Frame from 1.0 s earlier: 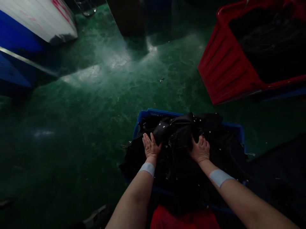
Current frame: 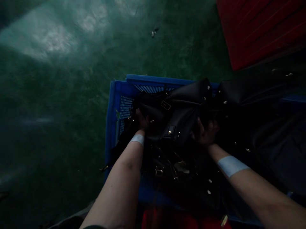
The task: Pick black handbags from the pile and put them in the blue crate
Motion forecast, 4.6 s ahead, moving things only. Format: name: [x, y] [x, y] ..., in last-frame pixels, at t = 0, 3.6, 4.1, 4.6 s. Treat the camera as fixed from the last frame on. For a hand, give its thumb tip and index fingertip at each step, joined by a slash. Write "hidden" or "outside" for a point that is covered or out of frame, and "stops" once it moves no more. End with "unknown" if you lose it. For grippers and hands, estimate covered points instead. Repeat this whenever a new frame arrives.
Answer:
left hand: [148, 116]/[140, 110] outside outside outside
right hand: [192, 131]/[198, 119] outside outside outside

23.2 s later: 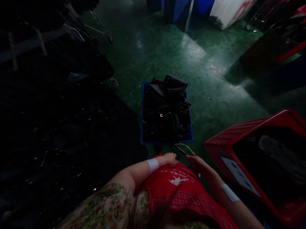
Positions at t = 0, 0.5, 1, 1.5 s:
left hand: [178, 164]/[176, 160] [187, 157]/[183, 145] [194, 143]/[192, 143] [206, 129]/[203, 132]
right hand: [186, 156]/[189, 161] [210, 156]/[209, 159] [231, 143]/[227, 142] [230, 118]/[227, 126]

